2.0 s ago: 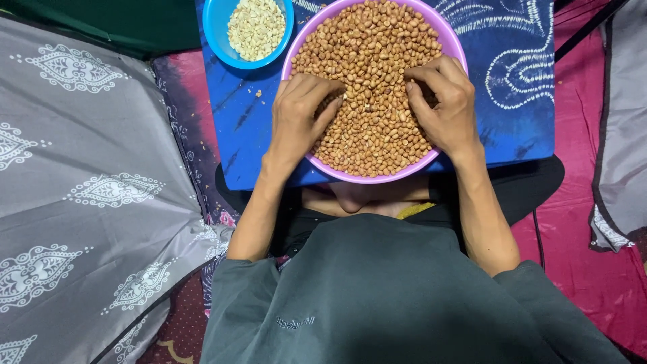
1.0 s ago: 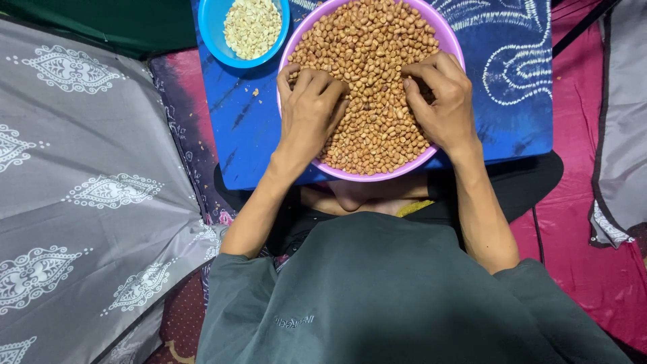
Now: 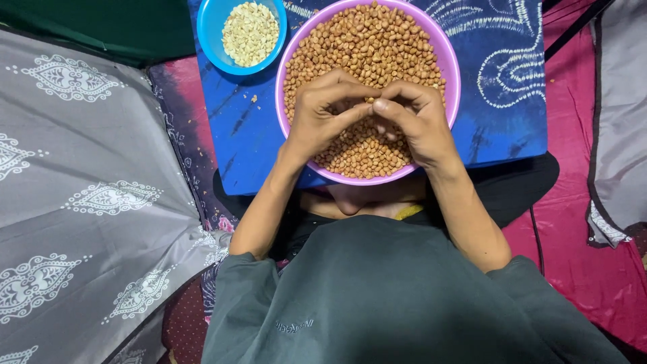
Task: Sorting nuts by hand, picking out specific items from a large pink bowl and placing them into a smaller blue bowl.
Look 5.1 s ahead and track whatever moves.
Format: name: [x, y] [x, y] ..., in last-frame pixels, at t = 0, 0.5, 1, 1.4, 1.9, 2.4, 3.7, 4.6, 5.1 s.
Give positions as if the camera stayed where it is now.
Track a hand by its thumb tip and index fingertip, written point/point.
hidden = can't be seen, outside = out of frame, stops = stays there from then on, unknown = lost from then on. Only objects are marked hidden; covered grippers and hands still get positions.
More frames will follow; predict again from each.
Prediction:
pale blemished peanut: [371, 100] [352, 103] [334, 106] hidden hidden hidden hidden hidden hidden
left hand: [374, 107]/[375, 93] [352, 94]/[356, 77] [326, 75]/[345, 88] [237, 3]/[236, 31] [236, 5]/[229, 3] [324, 106]/[299, 66] [329, 96]/[324, 66] [313, 97]/[320, 67] [325, 98]/[328, 70]
right hand: [379, 106]/[378, 111] [397, 94]/[398, 95] [335, 98]/[332, 89] [395, 89]/[392, 79] [414, 87]/[411, 79] [406, 83]/[416, 60] [429, 83]/[427, 78] [406, 68]/[383, 55] [401, 84]/[391, 72]

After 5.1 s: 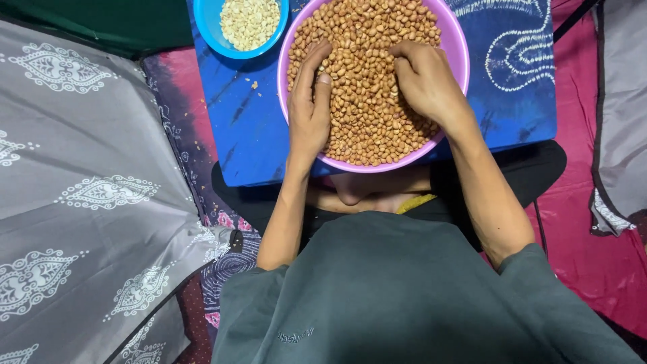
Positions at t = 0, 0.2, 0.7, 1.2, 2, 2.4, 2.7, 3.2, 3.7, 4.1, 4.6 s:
left hand: [326, 78]/[329, 48] [327, 79]/[331, 49] [316, 78]/[322, 51] [318, 76]/[319, 57] [329, 87]/[332, 59] [340, 85]/[341, 70] [336, 82]/[335, 70] [332, 63]/[333, 52] outside [390, 77]/[398, 59] [418, 73]/[414, 62]
right hand: [403, 64]/[392, 52] [391, 58]/[371, 56] [387, 57]/[360, 46] [386, 88]/[381, 79] [379, 86]/[372, 85] [370, 107]/[373, 103] [370, 108]/[376, 107] [388, 85]/[389, 81] [413, 72]/[414, 60] [408, 74]/[410, 68] [409, 73]/[413, 68]

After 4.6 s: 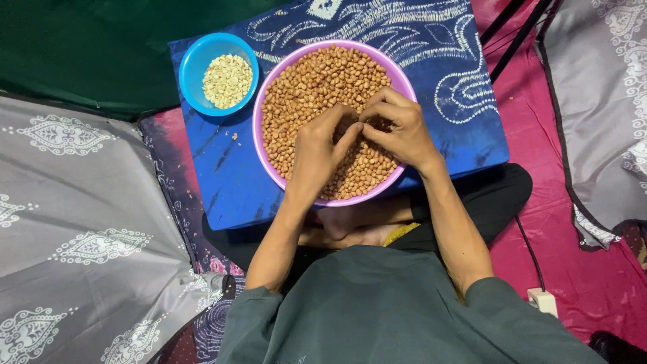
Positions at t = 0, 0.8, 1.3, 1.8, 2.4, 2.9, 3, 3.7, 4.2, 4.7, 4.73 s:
left hand: [361, 125]/[356, 117] [226, 86]/[226, 80] [240, 79]/[239, 68] [282, 169]/[282, 159] [309, 148]/[307, 144] [314, 151]/[312, 139] [313, 143]/[312, 137] [216, 80]/[209, 60] [284, 163]/[280, 146] [300, 111]/[303, 97] [301, 102]/[304, 89]
right hand: [358, 125]/[360, 121] [362, 120]/[362, 114] [362, 116]/[360, 111] [359, 116]/[358, 111] [359, 115]/[358, 110] [359, 114]/[358, 109] stops

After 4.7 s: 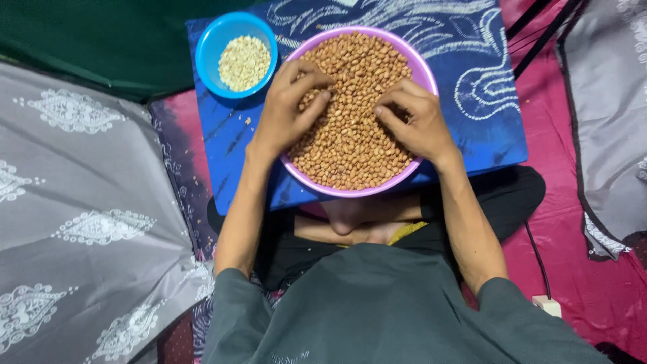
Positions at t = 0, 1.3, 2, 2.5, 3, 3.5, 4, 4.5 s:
left hand: [327, 95]/[331, 83] [328, 65]/[334, 49] [327, 60]/[332, 44] [334, 70]/[334, 69] [331, 80]/[345, 64] [340, 93]/[348, 57] [339, 87]/[345, 54] [341, 80]/[342, 46]
right hand: [379, 110]/[379, 106] [359, 83]/[342, 82] [364, 77]/[356, 79] [367, 85]/[362, 94] [370, 66]/[359, 73] [370, 61]/[356, 68] [360, 79]/[348, 66] [361, 69]/[347, 57]

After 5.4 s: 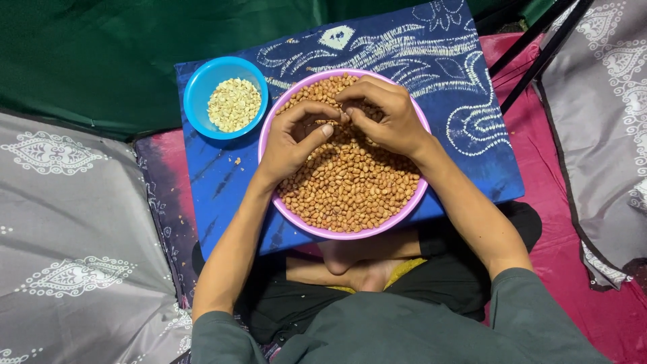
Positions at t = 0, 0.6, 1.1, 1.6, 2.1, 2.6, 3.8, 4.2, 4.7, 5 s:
left hand: [330, 128]/[334, 111] [331, 121]/[329, 106] [332, 124]/[332, 110] [315, 111]/[316, 102] [326, 122]/[327, 113] [327, 123]/[329, 112] [300, 159]/[308, 150] [305, 174]/[312, 163] stops
right hand: [349, 109]/[336, 100] [340, 118]/[331, 114] [335, 116]/[336, 106] [354, 105]/[345, 100] [348, 129]/[341, 120] [345, 124]/[345, 118] stops

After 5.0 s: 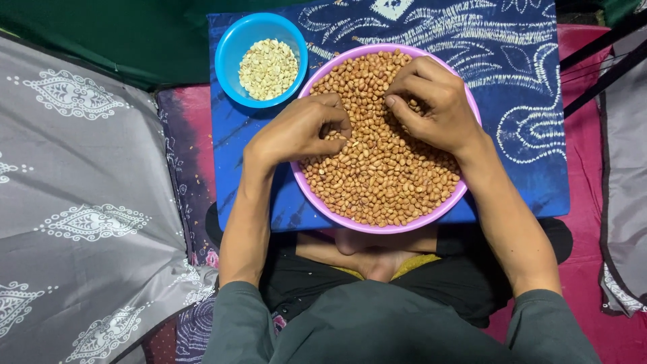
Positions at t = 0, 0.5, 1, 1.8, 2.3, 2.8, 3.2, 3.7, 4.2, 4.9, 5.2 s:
pale peanut piece: [347, 143] [350, 143] [354, 144] [356, 125] hidden hidden hidden hidden hidden hidden hidden
left hand: [336, 148]/[341, 135] [338, 145]/[343, 131] [349, 144]/[343, 137] [354, 128]/[350, 124] [359, 114]/[357, 109] [249, 38]/[249, 30] [350, 99]/[352, 85] [373, 119]/[376, 111] [366, 113]/[366, 110] [241, 33]/[241, 22] [262, 56]/[263, 48]
right hand: [390, 101]/[389, 99] [373, 125]/[371, 121] [359, 147]/[361, 137] [363, 124]/[366, 125] [376, 117]/[384, 117] [389, 108]/[388, 108] [378, 102]/[384, 102] [375, 107]/[381, 106] [373, 105]/[381, 104] [375, 100]/[385, 102] [374, 99]/[385, 102]

